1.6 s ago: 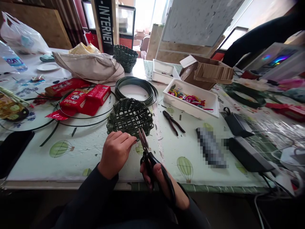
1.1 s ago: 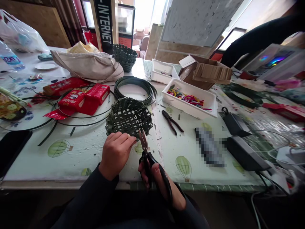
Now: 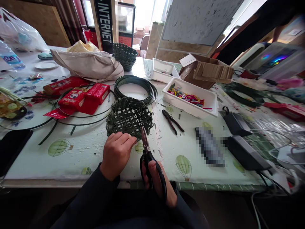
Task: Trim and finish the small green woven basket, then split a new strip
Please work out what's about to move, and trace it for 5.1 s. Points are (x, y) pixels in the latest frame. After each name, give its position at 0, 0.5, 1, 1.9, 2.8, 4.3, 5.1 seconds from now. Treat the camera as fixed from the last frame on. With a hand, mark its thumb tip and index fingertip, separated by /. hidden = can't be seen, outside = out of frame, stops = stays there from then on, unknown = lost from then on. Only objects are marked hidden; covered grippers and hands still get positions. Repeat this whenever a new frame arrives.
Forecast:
black-handled scissors: (149, 159) (147, 162) (150, 160) (151, 161) (170, 169) (149, 162) (151, 160)
left hand: (135, 140)/(137, 139) (136, 140)/(139, 130) (134, 140)/(143, 130) (132, 140)/(143, 130) (137, 142)/(137, 139) (135, 139)/(137, 142) (136, 141)/(137, 144)
right hand: (150, 159)/(144, 174) (152, 161)/(137, 172) (151, 158)/(141, 172) (146, 157)/(146, 173) (171, 177)/(167, 182) (144, 165)/(154, 172) (147, 164)/(156, 174)

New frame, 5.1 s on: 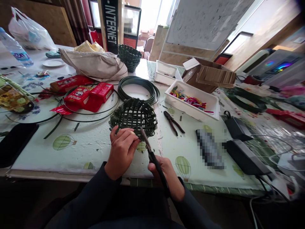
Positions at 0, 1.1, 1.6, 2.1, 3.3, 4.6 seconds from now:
small green woven basket: (133, 118) (127, 122) (131, 125) (140, 141) (141, 142) (138, 142)
black-handled scissors: (152, 157) (180, 146) stops
left hand: (138, 139)/(139, 142) (139, 154)/(145, 146) (135, 151)/(141, 142) (138, 131)/(140, 116) (141, 140)/(144, 121) (134, 138)/(134, 120)
right hand: (148, 161)/(156, 171) (151, 145)/(145, 143) (143, 142)/(143, 143) (156, 151)/(151, 145) (149, 143)/(150, 150) (153, 144)/(153, 144)

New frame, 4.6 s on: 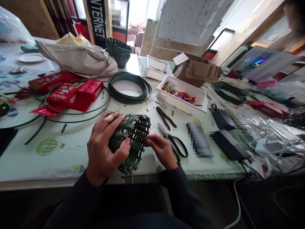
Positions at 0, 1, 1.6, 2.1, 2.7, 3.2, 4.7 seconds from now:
left hand: (125, 136)/(125, 117) (133, 138)/(132, 117) (134, 134)/(133, 116) (129, 130)/(129, 114) (131, 134)/(131, 115) (132, 131)/(132, 114) (126, 130)/(127, 115)
right hand: (146, 140)/(146, 140) (145, 138)/(151, 141) (143, 136)/(147, 134) (140, 135)/(146, 141) (143, 137)/(145, 144) (141, 134)/(144, 141) (144, 136)/(144, 143)

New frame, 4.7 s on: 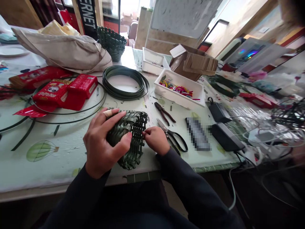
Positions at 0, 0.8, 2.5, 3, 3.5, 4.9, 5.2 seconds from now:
small green woven basket: (128, 137) (127, 136) (120, 125) (131, 133) (133, 124) (137, 119) (138, 120)
left hand: (126, 131)/(126, 113) (121, 124)/(123, 109) unknown
right hand: (143, 134)/(143, 141) (142, 133)/(145, 143) (140, 129)/(140, 140) (140, 152)/(139, 158) (148, 141)/(145, 135) (130, 138)/(130, 138) (134, 133)/(136, 135)

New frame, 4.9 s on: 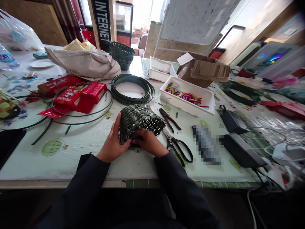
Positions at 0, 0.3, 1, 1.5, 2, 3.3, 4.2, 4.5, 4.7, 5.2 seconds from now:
small green woven basket: (140, 124) (141, 125) (145, 129) (144, 126) (144, 125) (147, 126) (146, 123) (140, 119) (133, 118) (131, 113)
right hand: (133, 142)/(133, 142) (136, 137)/(138, 139) (146, 145)/(146, 147) (144, 143)/(145, 146) (146, 140)/(148, 142) (147, 143)/(148, 146) (139, 137)/(137, 140) (138, 137)/(139, 140) (136, 136)/(138, 139) (137, 131)/(138, 134)

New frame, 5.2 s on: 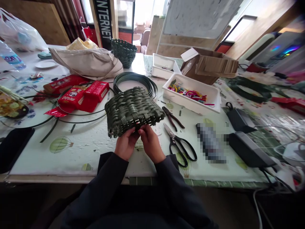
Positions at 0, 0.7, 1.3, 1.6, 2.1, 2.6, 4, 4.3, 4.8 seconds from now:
left hand: (136, 126)/(135, 124) (137, 127)/(131, 123) (136, 125)/(131, 123) (136, 125)/(130, 121) (134, 126)/(130, 123) (135, 127)/(126, 122) (135, 127)/(129, 123) (137, 128)/(133, 125) (140, 127)/(139, 125)
right hand: (140, 130)/(141, 133) (141, 129)/(143, 133) (145, 126)/(149, 130) (143, 128)/(144, 130) (140, 130)/(138, 131) (139, 132)/(139, 133) (138, 131)/(138, 127) (138, 130)/(136, 131) (147, 127)/(147, 128)

